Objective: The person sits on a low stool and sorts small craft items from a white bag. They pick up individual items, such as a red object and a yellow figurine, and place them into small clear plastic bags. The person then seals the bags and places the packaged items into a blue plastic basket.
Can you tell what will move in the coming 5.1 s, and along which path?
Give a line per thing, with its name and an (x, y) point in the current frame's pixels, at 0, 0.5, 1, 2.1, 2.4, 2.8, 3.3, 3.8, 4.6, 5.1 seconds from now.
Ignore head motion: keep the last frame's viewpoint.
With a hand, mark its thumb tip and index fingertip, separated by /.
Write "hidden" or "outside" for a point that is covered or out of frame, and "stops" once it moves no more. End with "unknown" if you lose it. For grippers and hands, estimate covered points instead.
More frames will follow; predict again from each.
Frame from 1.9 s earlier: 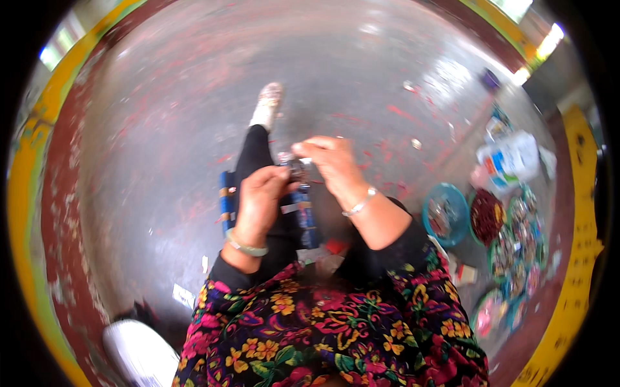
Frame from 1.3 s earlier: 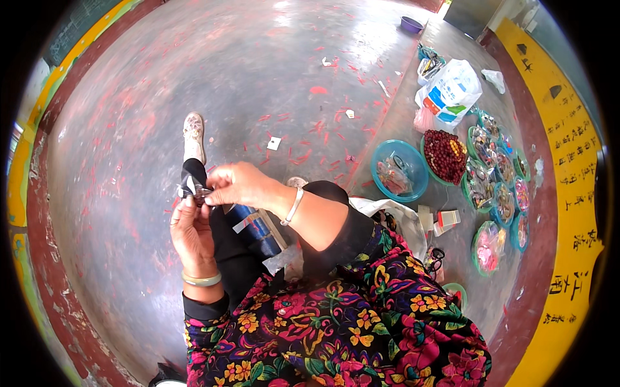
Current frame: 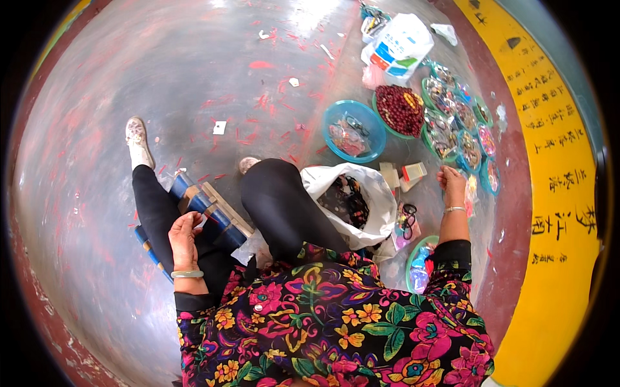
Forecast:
small clear plastic bag with red strip: hidden hidden hidden (398, 183) (383, 140) (183, 192) (147, 225) (162, 206) (164, 211) (157, 197)
left hand: (188, 215)/(194, 213) (189, 215)/(194, 214) (193, 216)/(198, 216) (197, 216)/(202, 215) (196, 212)/(203, 213) (154, 225)/(176, 206) (135, 232)/(132, 223) (166, 214)/(170, 200) (152, 217)/(157, 211) (154, 216)/(156, 207)
right hand: (444, 167)/(440, 167) (414, 208)/(413, 208) (382, 188)/(391, 189) (400, 185)/(396, 186) (393, 143)/(389, 141) (204, 195)/(204, 197) (157, 194)/(153, 195) (165, 193)/(161, 192) (168, 206)/(170, 205) (167, 195)/(171, 195)

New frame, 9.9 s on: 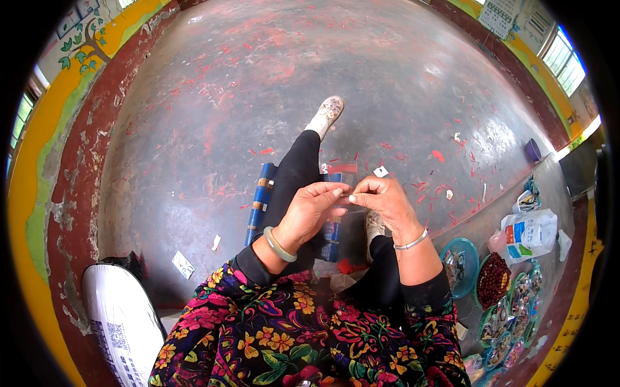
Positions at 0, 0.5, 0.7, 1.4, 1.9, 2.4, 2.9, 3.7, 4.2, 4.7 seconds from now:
small clear plastic bag with red strip: (344, 183) (347, 182) (347, 182) (332, 190) (340, 199) (341, 203) (342, 206) (337, 201) (334, 199) (334, 213)
left hand: (336, 189)/(346, 186) (339, 191)/(350, 186) (336, 187)/(349, 184) (326, 185)/(337, 185) (333, 192)/(338, 188) (339, 197)/(344, 192) (340, 199)/(346, 193) (330, 193)/(340, 192) (325, 189)/(334, 186) (322, 202)/(330, 200)
right hand: (352, 197)/(354, 197) (354, 197)/(357, 198) (354, 199)/(357, 199) (353, 195)/(356, 185) (347, 201)/(350, 199) (349, 208)/(352, 207) (348, 211)/(351, 211) (345, 206)/(347, 206) (340, 208)/(340, 206) (458, 277)/(458, 272)

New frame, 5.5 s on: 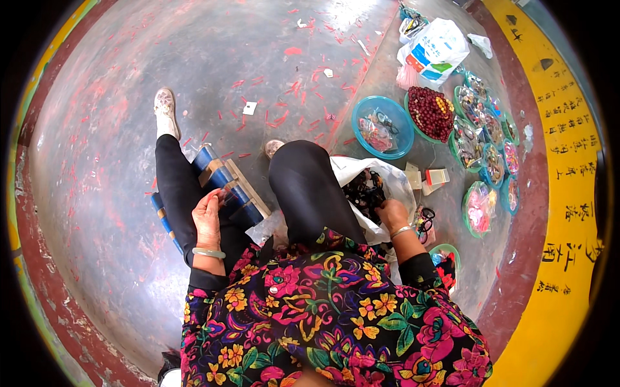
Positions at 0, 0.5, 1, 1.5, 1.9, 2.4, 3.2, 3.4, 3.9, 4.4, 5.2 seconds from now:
small clear plastic bag with red strip: (226, 195) (226, 194) (226, 193) (227, 195) (220, 199) (167, 210) (178, 187) (174, 192) (156, 240) (160, 236) (158, 200)
yellow hair ties on a small card: hidden hidden (396, 191) (396, 171) (351, 119) (188, 142) (193, 133) (183, 140) (171, 209) (179, 206) (185, 181)
left hand: (214, 195)/(219, 190) (215, 196)/(220, 191) (216, 196)/(221, 191) (216, 196)/(222, 191) (209, 196)/(217, 189) (160, 214)/(174, 197) (168, 189)/(181, 172) (162, 197)/(174, 179) (145, 237)/(159, 235) (148, 237)/(165, 235) (146, 194)/(159, 189)
right hand: (378, 210)/(382, 209) (386, 206)/(388, 207) (410, 184)/(401, 185) (417, 164)/(404, 163) (385, 96)/(366, 100) (191, 98)/(180, 119) (198, 96)/(189, 117) (198, 101)/(188, 118) (183, 144)/(177, 147) (207, 213)/(188, 203) (193, 176)/(194, 178)

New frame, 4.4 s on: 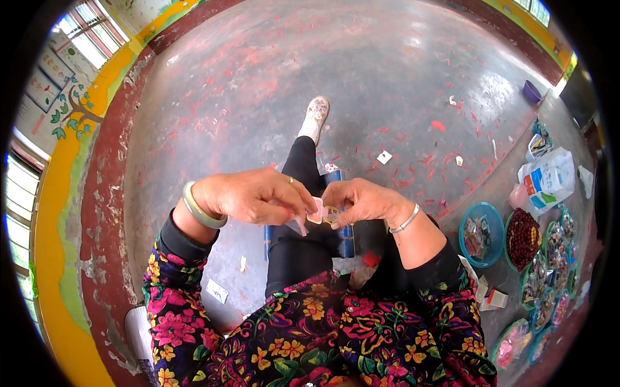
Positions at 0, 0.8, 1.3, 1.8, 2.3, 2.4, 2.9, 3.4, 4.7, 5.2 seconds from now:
small clear plastic bag with red strip: (297, 224) (306, 195) (319, 213) (321, 223) (325, 224) (326, 226) (333, 230) (334, 228) (330, 214) (330, 217)
yellow hair ties on a small card: (322, 212) (333, 194) (333, 174) (329, 180) (327, 183) (327, 182) (331, 182) (329, 190) stops
left hand: (287, 218)/(303, 226) (300, 184)/(311, 187) (327, 192)/(329, 197) (333, 198)/(333, 206) (335, 204)/(338, 206) (336, 202)/(342, 204) (336, 199)/(345, 198) (337, 204)/(344, 197) (330, 193)/(335, 184) (331, 199)/(337, 190)
right hand: (336, 229)/(322, 212) (340, 195)/(337, 196) (336, 184)/(331, 175) (337, 193)/(337, 189) (337, 197)/(334, 185) (337, 196)/(334, 183) (340, 195)/(341, 187) (341, 195)/(334, 177) (343, 188)/(343, 181) (344, 193)/(343, 185)

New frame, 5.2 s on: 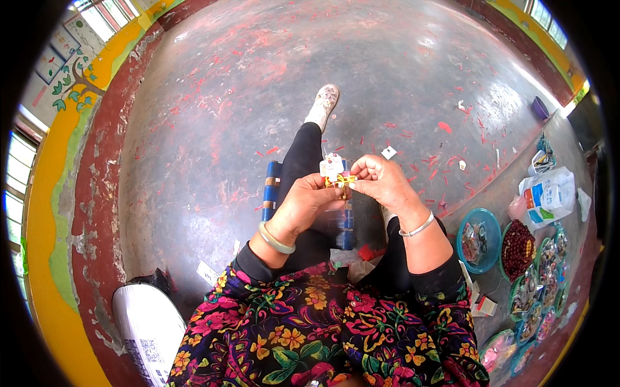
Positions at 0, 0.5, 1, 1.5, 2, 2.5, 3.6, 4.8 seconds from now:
yellow hair ties on a small card: (335, 174) (338, 179) (338, 181) (335, 181) (346, 189) (347, 190) (344, 196) (344, 196)
left hand: (339, 188)/(346, 180) (342, 194)/(344, 186) (348, 199)/(351, 190) (342, 193)/(345, 187) (348, 200)/(354, 191) (347, 199)/(351, 190) (347, 199)/(353, 188) (334, 184)/(347, 184)
right hand: (353, 183)/(352, 176) (351, 183)/(353, 176) (350, 183)/(355, 180) (351, 186)/(354, 184) (351, 184)/(352, 178) (355, 183)/(355, 179) (346, 191)/(353, 184) (353, 198)/(348, 189)

